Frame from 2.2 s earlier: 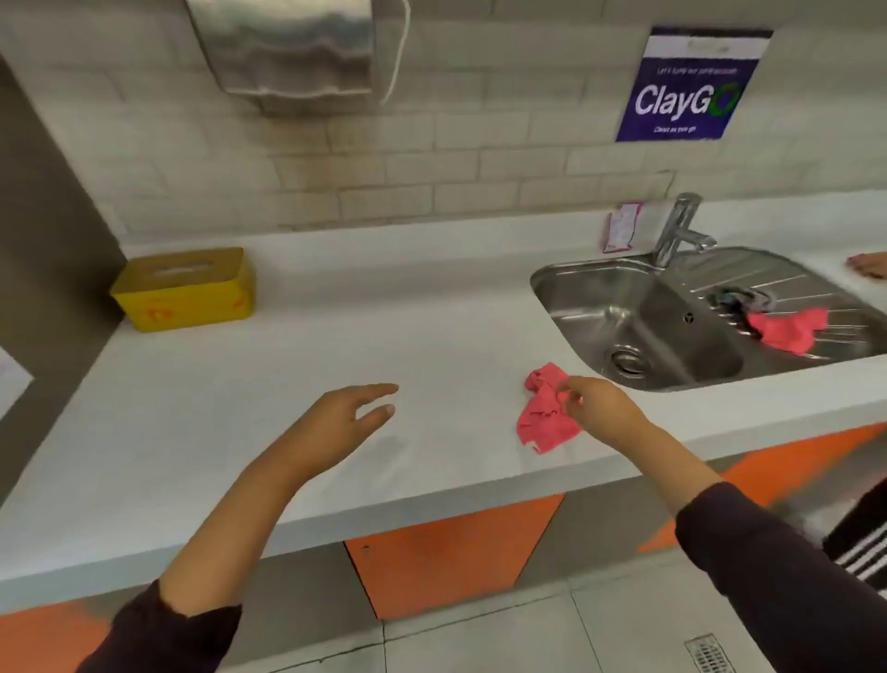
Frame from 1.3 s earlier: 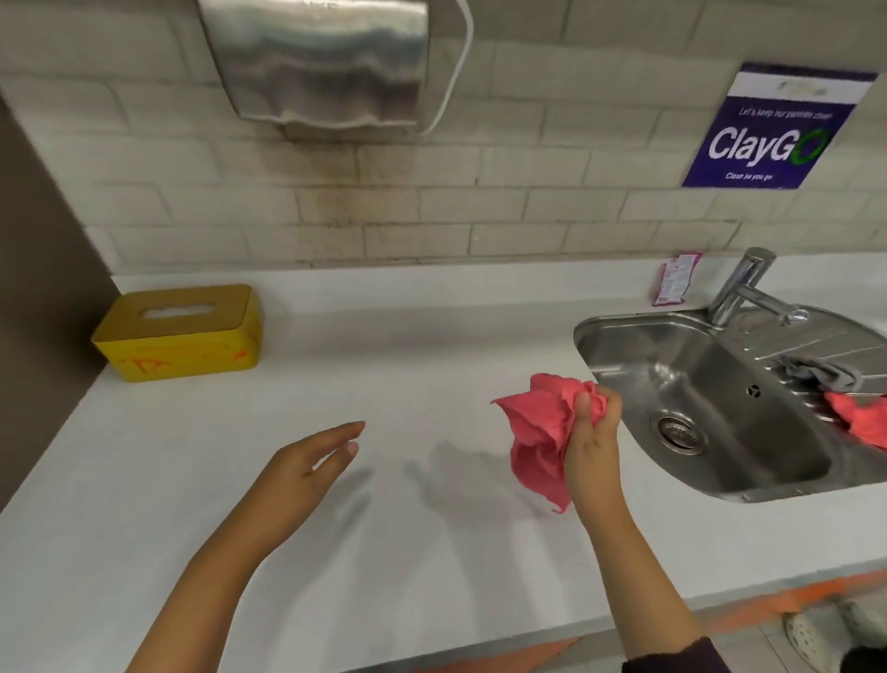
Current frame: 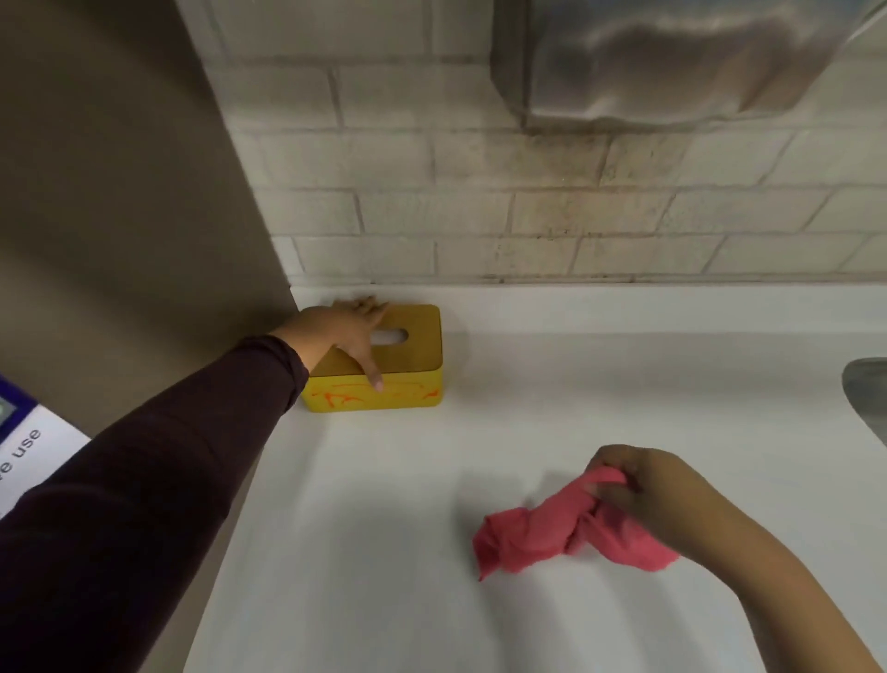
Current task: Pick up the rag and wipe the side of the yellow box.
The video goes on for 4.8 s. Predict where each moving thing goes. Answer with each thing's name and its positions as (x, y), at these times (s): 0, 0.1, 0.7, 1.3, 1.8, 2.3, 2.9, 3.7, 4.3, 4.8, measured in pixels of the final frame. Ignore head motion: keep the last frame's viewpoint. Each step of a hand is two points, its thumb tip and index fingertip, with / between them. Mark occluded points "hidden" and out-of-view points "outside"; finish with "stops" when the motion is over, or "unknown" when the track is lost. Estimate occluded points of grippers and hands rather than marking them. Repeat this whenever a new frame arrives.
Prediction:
pink rag: (571, 526) (561, 514) (703, 641) (698, 649) (669, 654) (673, 654) (671, 652) (645, 613) (655, 614) (638, 597)
yellow tissue box: (374, 359) (373, 358) (452, 487) (553, 582) (548, 568) (550, 571) (558, 575) (559, 570) (556, 567) (558, 562)
left hand: (384, 393)/(395, 309) (387, 395)/(393, 308) (488, 468)/(475, 404) (618, 539)/(590, 478) (602, 515)/(586, 472) (596, 513)/(587, 473) (612, 521)/(595, 474) (604, 514)/(588, 475) (602, 510)/(585, 473) (595, 500)/(582, 471)
right hand: (591, 481)/(587, 491) (588, 471)/(583, 477) (730, 515)/(713, 535) (724, 578)/(738, 531) (674, 585)/(660, 524) (658, 573)/(645, 526) (665, 554)/(655, 513) (633, 577)/(621, 542) (650, 558)/(632, 526) (634, 567)/(618, 541)

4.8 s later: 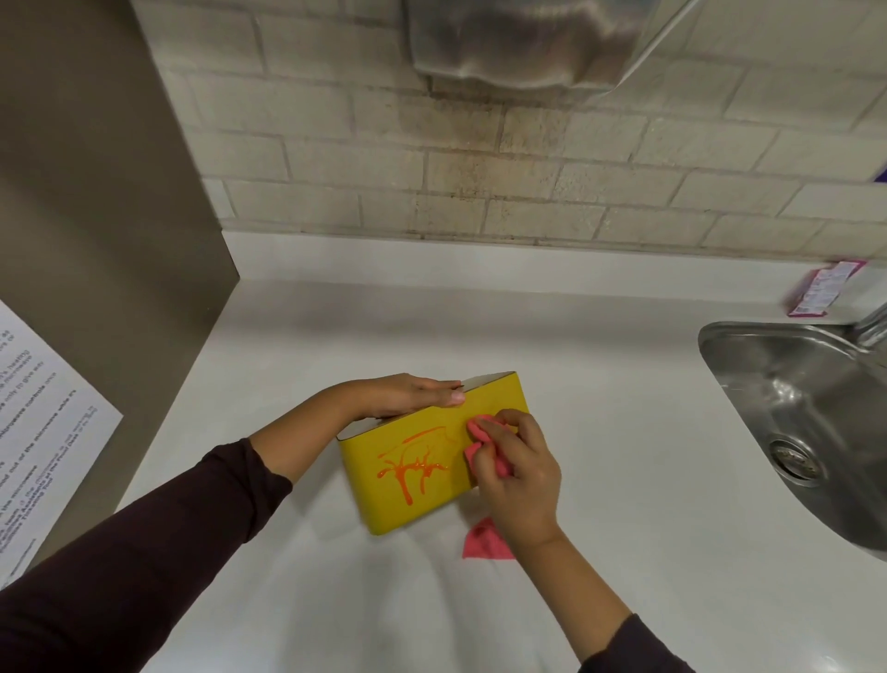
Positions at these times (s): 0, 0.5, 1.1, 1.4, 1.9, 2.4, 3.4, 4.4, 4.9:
pink rag: (485, 461) (472, 461) (450, 455) (460, 462) (451, 460) (432, 469) (397, 478) (392, 492) (507, 523)
right hand: (481, 435)/(474, 420) (472, 436)/(464, 420) (443, 439)/(438, 416) (451, 453)/(445, 431) (445, 449)/(432, 434) (427, 467)/(419, 451) (401, 471)/(384, 452) (403, 477)/(379, 469) (531, 474)/(514, 474)

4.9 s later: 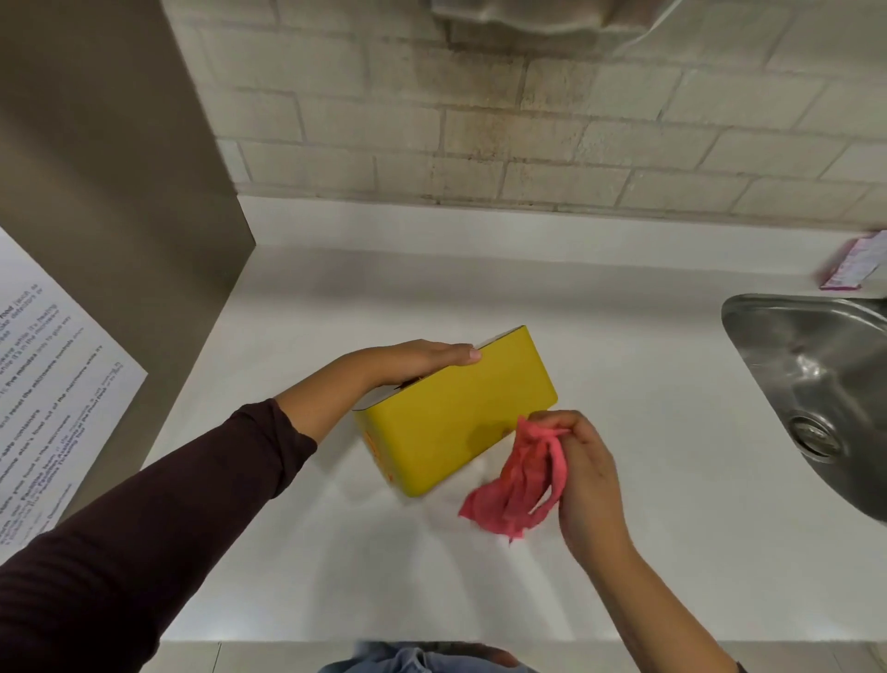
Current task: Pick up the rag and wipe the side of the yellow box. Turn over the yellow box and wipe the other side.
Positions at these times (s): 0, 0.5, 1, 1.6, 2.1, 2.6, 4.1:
pink rag: (520, 482) (555, 477) (509, 497) (506, 504) (506, 504) (501, 503) (485, 359)
yellow tissue box: (456, 411) (453, 413) (456, 414) (460, 397) (445, 374) (453, 399) (432, 385)
left hand: (488, 353)/(482, 353) (475, 353)/(475, 349) (483, 353)/(481, 347) (472, 377)/(492, 324) (398, 329)/(417, 322) (412, 358)/(439, 338) (390, 328)/(425, 326)
right hand: (544, 436)/(527, 434) (615, 455)/(589, 451) (528, 454)/(523, 460) (536, 456)/(512, 420) (499, 478)/(464, 430) (508, 529)/(491, 474) (487, 362)/(480, 338)

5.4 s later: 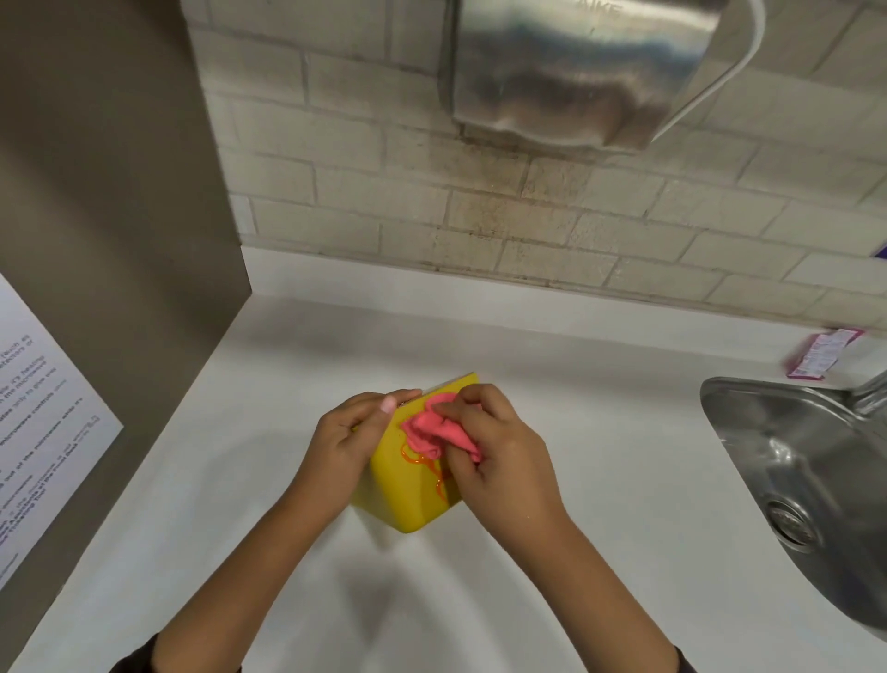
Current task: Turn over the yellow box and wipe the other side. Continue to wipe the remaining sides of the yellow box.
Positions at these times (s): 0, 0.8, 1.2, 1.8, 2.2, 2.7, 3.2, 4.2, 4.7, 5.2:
pink rag: (438, 430) (442, 404) (441, 402) (400, 427) (414, 418) (418, 425) (432, 432) (506, 498) (464, 491) (464, 459)
yellow tissue box: (416, 458) (417, 455) (414, 449) (416, 444) (416, 448) (415, 445) (416, 441) (327, 473) (313, 516) (334, 519)
left hand: (393, 400)/(423, 393) (392, 397)/(423, 393) (393, 390)/(423, 393) (380, 381)/(419, 385) (385, 385)/(423, 385) (384, 384)/(422, 384) (380, 381)/(417, 384) (281, 504)/(294, 415) (256, 511)/(282, 464) (259, 507)/(288, 482)
right hand: (445, 431)/(425, 407) (448, 403)/(432, 384) (450, 399)/(430, 382) (405, 428)/(379, 400) (420, 416)/(394, 392) (418, 416)/(395, 400) (439, 421)/(415, 410) (518, 465)/(480, 436) (508, 465)/(465, 447) (470, 496)/(446, 431)

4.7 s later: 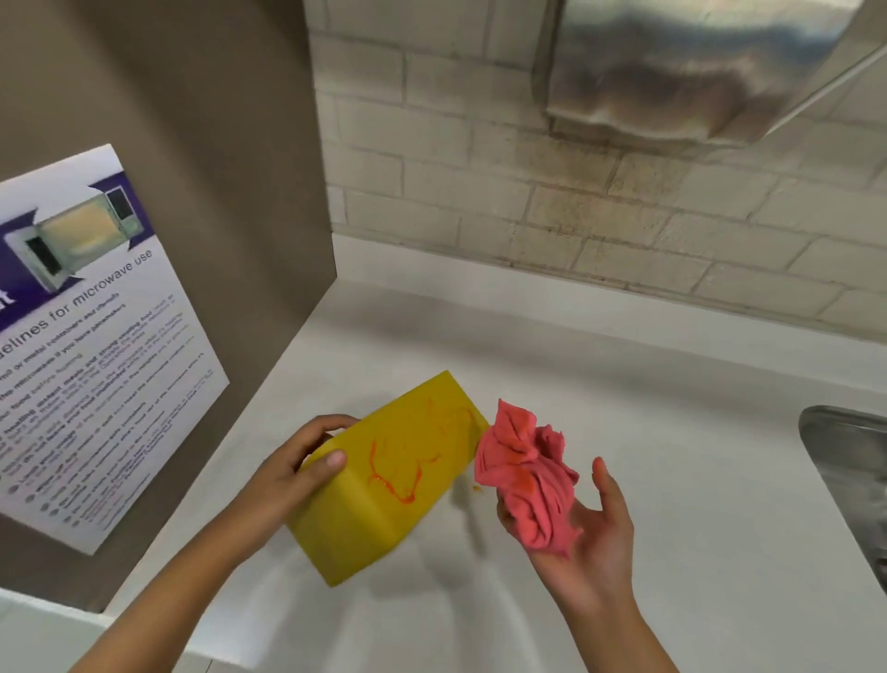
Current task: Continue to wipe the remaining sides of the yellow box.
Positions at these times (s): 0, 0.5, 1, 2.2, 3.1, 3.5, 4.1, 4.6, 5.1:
pink rag: (528, 476) (529, 448) (473, 459) (439, 464) (437, 483) (426, 470) (435, 492) (424, 496) (415, 506)
yellow tissue box: (387, 476) (401, 486) (399, 486) (401, 485) (408, 486) stops
left hand: (342, 461)/(362, 427) (337, 465)/(364, 446) (331, 472)/(360, 445) (340, 479)/(360, 450) (339, 483)/(362, 453) (341, 484)/(365, 454) (349, 489)/(369, 455) (347, 486)/(365, 443) (347, 490)/(370, 453)
right hand: (576, 456)/(532, 435) (532, 485)/(512, 419) (480, 478)/(468, 427) (438, 459)/(428, 449) (432, 471)/(424, 474) (419, 460)/(405, 462) (432, 477)/(422, 475) (417, 481)/(407, 481) (410, 484)/(397, 478)

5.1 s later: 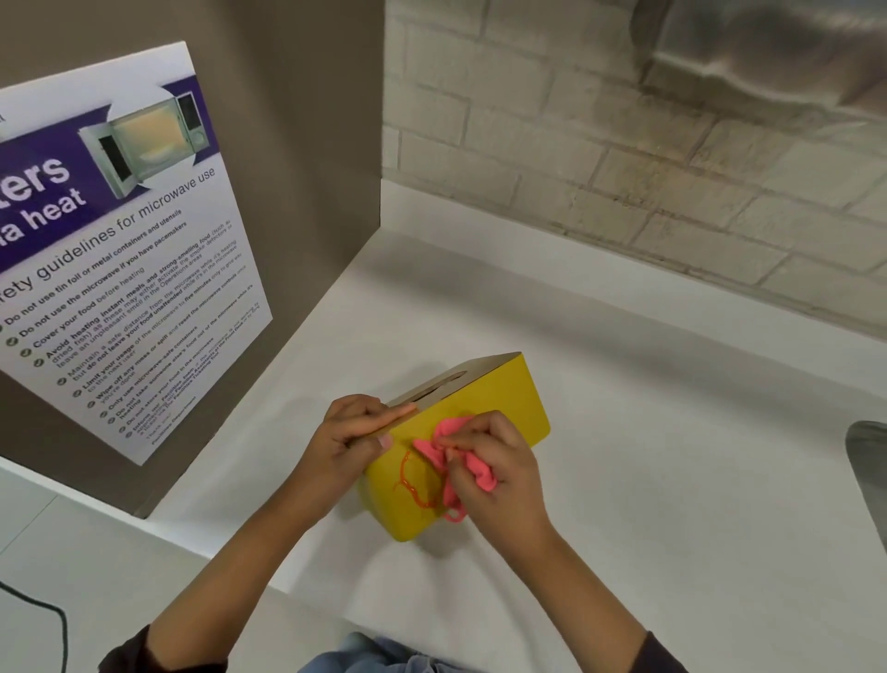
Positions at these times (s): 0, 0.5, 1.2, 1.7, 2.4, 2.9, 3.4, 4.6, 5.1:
pink rag: (456, 463) (451, 464) (434, 443) (419, 454) (445, 537) (547, 458) (526, 437) (530, 541) (523, 535)
yellow tissue box: (452, 444) (452, 438) (451, 434) (452, 434) (446, 430) (443, 431) (443, 433) (433, 417) (464, 391)
left hand: (388, 438)/(415, 406) (390, 431)/(414, 402) (386, 424)/(410, 402) (386, 419)/(413, 403) (379, 407)/(407, 392) (375, 412)/(402, 393) (380, 417)/(406, 399) (464, 355)/(447, 355) (433, 342)/(435, 353)
right hand: (453, 442)/(439, 434) (451, 445)/(437, 443) (436, 417)/(420, 414) (416, 428)/(401, 422) (436, 523)/(423, 521) (589, 441)/(557, 426) (533, 444)/(533, 397) (547, 522)/(493, 438) (534, 483)/(502, 469)

